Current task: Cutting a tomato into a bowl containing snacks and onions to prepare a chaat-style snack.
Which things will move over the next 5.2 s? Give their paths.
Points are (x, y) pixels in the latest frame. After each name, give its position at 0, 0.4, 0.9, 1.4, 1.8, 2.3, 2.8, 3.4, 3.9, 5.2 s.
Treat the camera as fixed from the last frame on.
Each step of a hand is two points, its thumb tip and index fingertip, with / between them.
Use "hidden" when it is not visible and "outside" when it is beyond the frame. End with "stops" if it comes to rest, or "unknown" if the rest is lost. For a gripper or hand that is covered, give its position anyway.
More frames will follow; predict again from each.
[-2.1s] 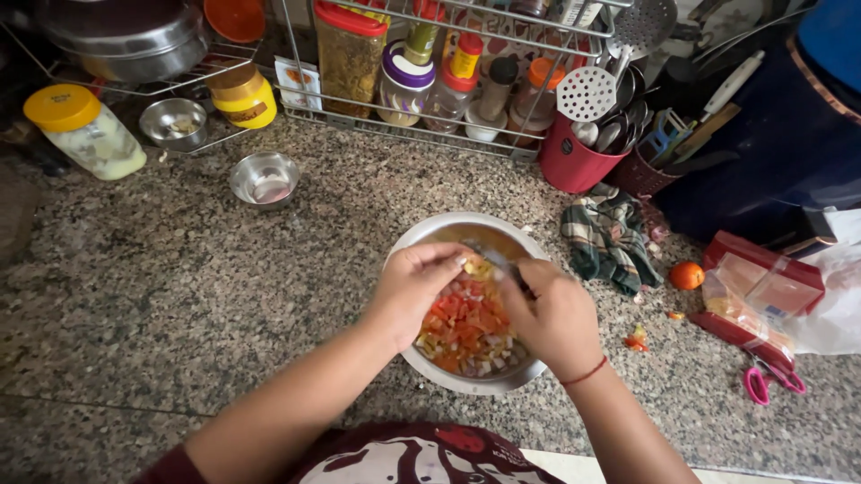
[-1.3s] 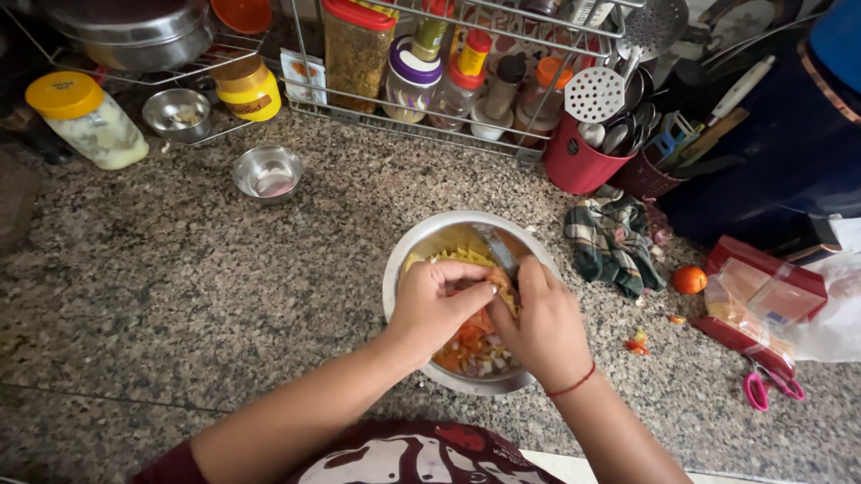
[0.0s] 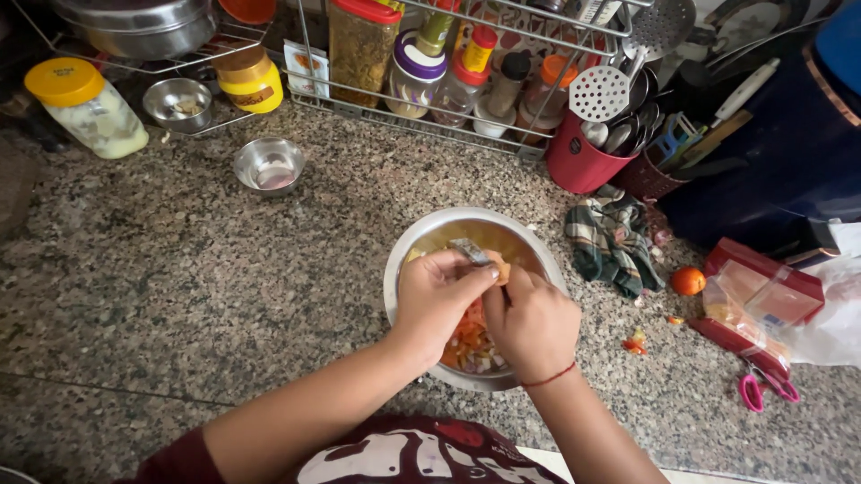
small kitchen knife: (482, 262) (521, 268) (503, 262) (494, 267) (523, 268) (548, 254) (677, 238) (624, 245) (561, 254) (529, 248)
small tomato piece: (499, 272) (476, 251) (493, 274) hidden hidden hidden hidden hidden hidden hidden
red tomato: (687, 281) (687, 281) (687, 281) (687, 281) (687, 281) (687, 281) (687, 278) (686, 276) (524, 245) (503, 237)
left hand: (491, 272)/(495, 265) (474, 261)/(482, 252) (490, 280)/(501, 273) (465, 282)/(472, 275) (457, 288)/(464, 284) (461, 297)/(483, 290) (477, 282)/(511, 273) (506, 293)/(507, 280) (530, 263)/(532, 237) (509, 248)/(518, 235)
right hand: (493, 280)/(508, 281) (496, 291)/(532, 277) (499, 284)/(515, 293) (504, 280)/(515, 295) (501, 278)/(541, 288) (525, 278)/(538, 237) (659, 254)/(675, 256) (681, 284)/(704, 266) (543, 275)/(546, 226) (532, 282)/(539, 249)

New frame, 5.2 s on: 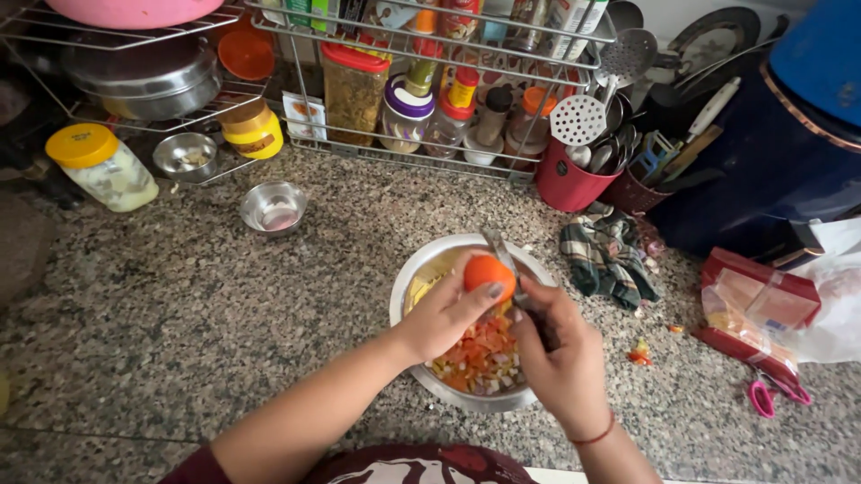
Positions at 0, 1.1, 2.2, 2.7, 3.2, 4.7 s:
small kitchen knife: (515, 285) (471, 285) (645, 363) (576, 291) (520, 316) (561, 344)
red tomato: (488, 277) (484, 282) (456, 301) (473, 300) (491, 323) (608, 332)
round tomato end slice: hidden hidden (622, 312) (578, 332) stops
left hand: (494, 288)/(504, 273) (505, 283)/(503, 276) (467, 274)/(464, 288) (464, 250)/(483, 298) (461, 257)/(510, 308) (567, 303)/(587, 308)
right hand: (521, 318)/(524, 286) (484, 314)/(493, 322) (610, 312)/(617, 298) (589, 312)/(567, 324) (485, 363)/(521, 333) (567, 357)/(557, 398)

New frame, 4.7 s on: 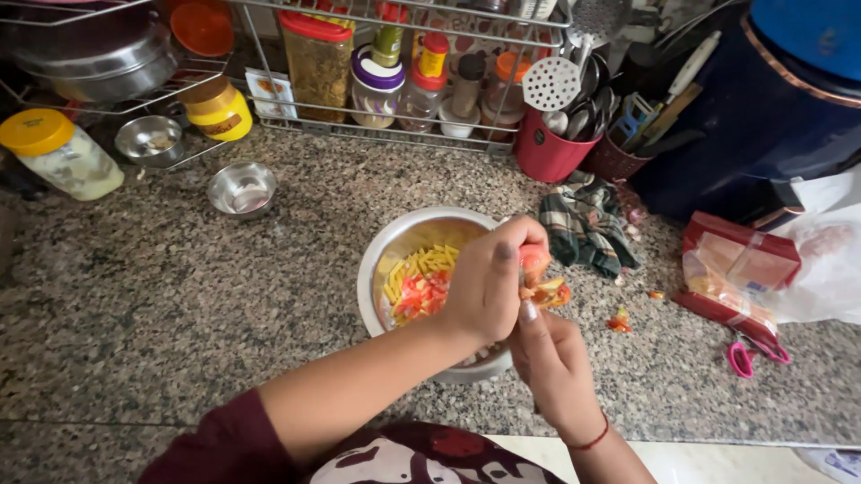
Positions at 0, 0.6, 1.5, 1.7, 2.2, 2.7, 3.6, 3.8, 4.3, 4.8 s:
small kitchen knife: (525, 298) (644, 339) (462, 265) (439, 252) (460, 266) (448, 269) (467, 302) (478, 255) (467, 287) (443, 255)
red tomato: (531, 263) (564, 271) (443, 260) (433, 240) (427, 249) (442, 232) (443, 247) (451, 258) (438, 233) (450, 254)
left hand: (508, 246)/(539, 256) (549, 228)/(570, 262) (424, 216)/(444, 231) (399, 208)/(425, 219) (403, 209)/(432, 229) (411, 207)/(442, 219) (423, 211)/(449, 229) (435, 220)/(464, 243) (429, 204)/(436, 220) (437, 214)/(448, 231)
right hand: (530, 310)/(522, 351) (651, 316)/(638, 340) (427, 291)/(435, 265) (440, 276)/(423, 291) (425, 290)/(434, 259) (462, 283)/(433, 308) (475, 268)/(468, 300) (448, 285)/(460, 286) (467, 263)/(470, 300) (435, 283)/(439, 286)

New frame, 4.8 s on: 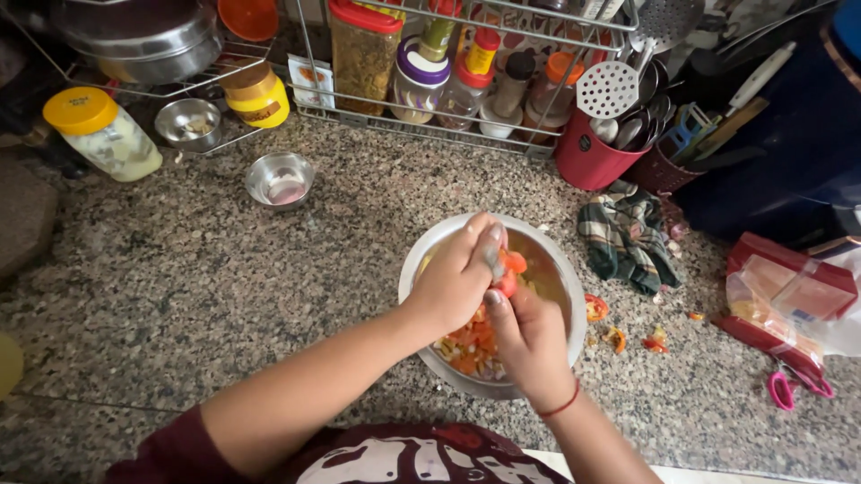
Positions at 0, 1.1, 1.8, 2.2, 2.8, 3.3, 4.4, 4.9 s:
small kitchen knife: (496, 272) (511, 278) (518, 312) (507, 270) (512, 277) (518, 282) (513, 271) (514, 287)
red tomato: (507, 273) (496, 284) (493, 274) (504, 288) (501, 296) (503, 280) (525, 283) (515, 290)
left hand: (498, 231)/(506, 249) (490, 243)/(505, 252) (488, 243)/(492, 263) (496, 251)/(495, 267) (499, 260)/(519, 262) (500, 244)/(511, 263) (502, 273)/(514, 249) (499, 277)/(518, 250)
right hand: (488, 301)/(489, 303) (486, 301)/(494, 299) (523, 281)/(526, 334) (497, 292)/(485, 294) (502, 302)/(491, 300) (495, 305)/(492, 301) (515, 287)/(507, 286) (518, 294)/(502, 310)

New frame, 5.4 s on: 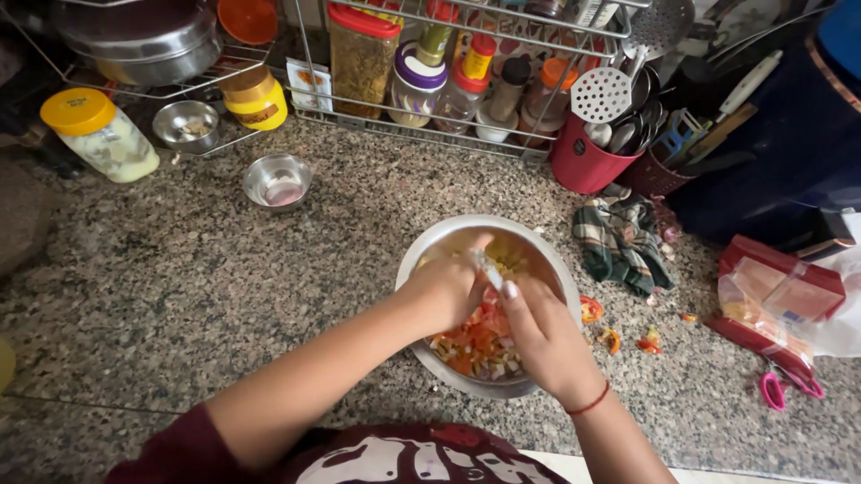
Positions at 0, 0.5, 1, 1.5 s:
small kitchen knife: (492, 276) (629, 282) (638, 292) (651, 363)
round tomato end slice: (589, 309) (589, 309) (617, 295) (628, 318)
left hand: (473, 277)/(480, 241) (472, 291)/(515, 260) (543, 298)/(537, 281) (573, 273)/(599, 314)
right hand: (510, 288)/(499, 298) (595, 316)/(627, 274) (592, 312)/(618, 295) (569, 374)/(640, 313)

